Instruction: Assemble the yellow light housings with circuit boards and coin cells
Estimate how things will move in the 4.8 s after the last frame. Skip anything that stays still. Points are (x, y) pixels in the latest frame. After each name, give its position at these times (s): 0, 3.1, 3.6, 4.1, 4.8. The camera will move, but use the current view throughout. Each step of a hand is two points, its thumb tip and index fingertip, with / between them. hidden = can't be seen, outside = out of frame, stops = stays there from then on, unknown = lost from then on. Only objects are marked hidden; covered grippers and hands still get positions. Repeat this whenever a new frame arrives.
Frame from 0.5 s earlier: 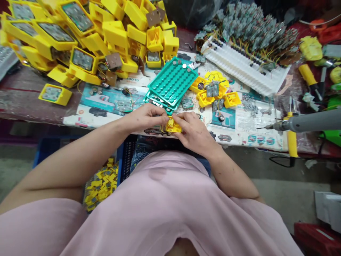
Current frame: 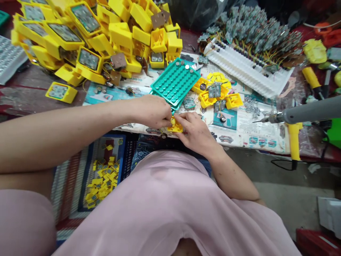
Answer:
yellow soldering gun: (294, 137) (294, 137) (301, 136) outside (278, 191)
left hand: (170, 123)/(161, 124) (141, 100)/(137, 98) (143, 110)/(142, 112) (204, 154)/(209, 159) (270, 159)/(251, 133)

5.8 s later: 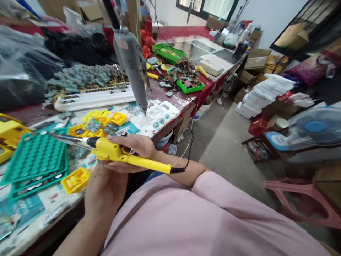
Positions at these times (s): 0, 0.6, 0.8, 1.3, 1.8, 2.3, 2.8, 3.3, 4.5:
yellow soldering gun: (113, 153) (107, 138) (126, 135) (143, 124) (125, 142) (68, 187) hidden (13, 168) (80, 167)
left hand: (106, 157)/(111, 147) (95, 134)/(102, 128) (120, 134)/(123, 132) (142, 123)/(138, 125) (118, 139)/(117, 140) (95, 158)/(109, 146) (87, 153)/(111, 138) (32, 214)/(14, 216) (59, 187)/(68, 188)
right hand: (102, 168)/(98, 139) (182, 150)/(182, 149) (202, 98)/(202, 100) (215, 73)/(214, 76) (237, 48)/(238, 39) (168, 186)/(160, 191) (115, 147)/(108, 127) (114, 122)/(112, 119) (110, 168)/(104, 160)

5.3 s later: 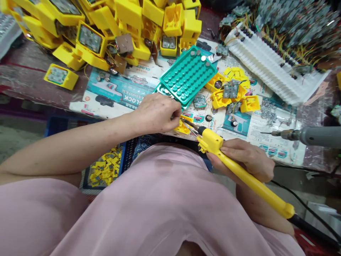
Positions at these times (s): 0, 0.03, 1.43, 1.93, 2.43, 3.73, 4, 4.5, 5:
yellow soldering gun: (218, 149) (216, 149) hidden (234, 149) (223, 152) (238, 148) (238, 148) (236, 151) (234, 153)
left hand: (175, 117)/(173, 118) (176, 117)/(173, 118) (177, 115)/(176, 118) (177, 115)/(175, 117) (179, 117)/(174, 118) (178, 116)/(175, 117) (179, 117)/(175, 118) (172, 113)/(172, 115) (175, 120)/(173, 126)

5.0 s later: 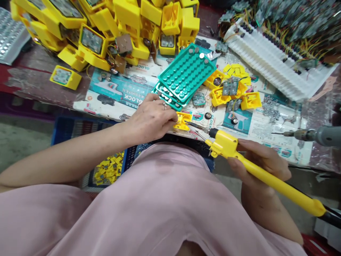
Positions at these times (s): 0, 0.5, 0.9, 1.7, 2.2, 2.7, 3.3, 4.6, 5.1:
yellow soldering gun: (233, 151) (223, 149) (226, 150) (306, 133) (234, 91) (240, 115) (255, 115) (259, 154) (224, 150)
yellow light housing: (183, 122) (183, 121) (183, 122) (183, 121) (172, 119) (133, 74) stops
yellow light housing: (220, 97) (220, 97) (220, 97) (220, 97) (218, 97) (204, 125) (210, 134) (191, 122) (191, 122)
left hand: (174, 118)/(173, 123) (173, 120)/(169, 122) (173, 121)/(170, 123) (171, 120)/(168, 122) (170, 122)/(179, 113) (185, 104)/(187, 101) (201, 109)/(199, 115) (184, 112)/(181, 114) (183, 113)/(180, 114)
right hand: (223, 157)/(239, 142) (214, 153)/(226, 153) (218, 156)/(230, 155) (283, 156)/outside (216, 104)/(218, 96) (203, 137)/(218, 121) (206, 149)/(237, 123) (247, 163)/(262, 148) (215, 157)/(226, 153)

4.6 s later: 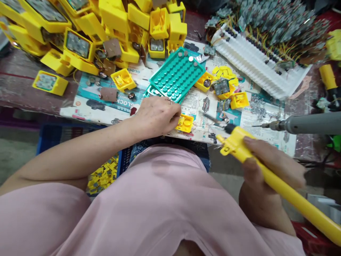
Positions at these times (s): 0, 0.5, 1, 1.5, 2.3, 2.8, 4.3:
yellow soldering gun: (246, 151) (216, 149) (218, 151) (230, 130) (253, 92) (246, 99) (219, 115)
yellow light housing: (184, 124) (184, 123) (184, 124) (184, 123) (185, 125) (131, 87) (131, 87)
yellow light housing: (204, 82) (204, 82) (204, 82) (204, 82) (208, 108) (201, 108) (192, 121)
small wired circuit board: (221, 87) (221, 87) (221, 87) (221, 87) (218, 110) (209, 115) (179, 137)
small round black buzzer: (207, 82) (207, 82) (207, 82) (207, 82) (207, 110) (198, 113) (167, 118)
left hand: (176, 114)/(174, 116) (176, 115)/(173, 116) (176, 116)/(172, 116) (176, 115)/(171, 116) (179, 129)/(186, 118) (175, 115)/(177, 100) (166, 120)/(168, 118)
right hand: (237, 160)/(248, 145) (208, 157)/(218, 151) (211, 158)/(219, 157) unknown

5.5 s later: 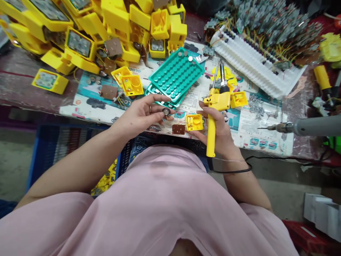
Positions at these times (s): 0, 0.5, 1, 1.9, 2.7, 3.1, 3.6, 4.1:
yellow soldering gun: (215, 106) (218, 107) (224, 102) (220, 104) (213, 111) (203, 109) (220, 110) (217, 112)
small wired circuit board: (178, 129) (177, 128) (197, 121) (189, 116) (177, 125) (183, 120) (188, 121) (186, 122)
small round black buzzer: (166, 112) (165, 108) (128, 118) stops
left hand: (168, 115)/(169, 101) (170, 114)/(173, 104) (191, 131)/(200, 118) (180, 129)/(188, 114) (176, 127)/(180, 118) (183, 118)/(180, 114) (191, 124)/(181, 131) (185, 125)/(177, 129)
right hand: (190, 134)/(202, 109) (190, 134)/(204, 109) (196, 127)/(212, 101) (196, 126)/(207, 106) (185, 135)/(194, 115) (180, 131)/(187, 114) (184, 132)/(207, 115) (184, 134)/(204, 114)

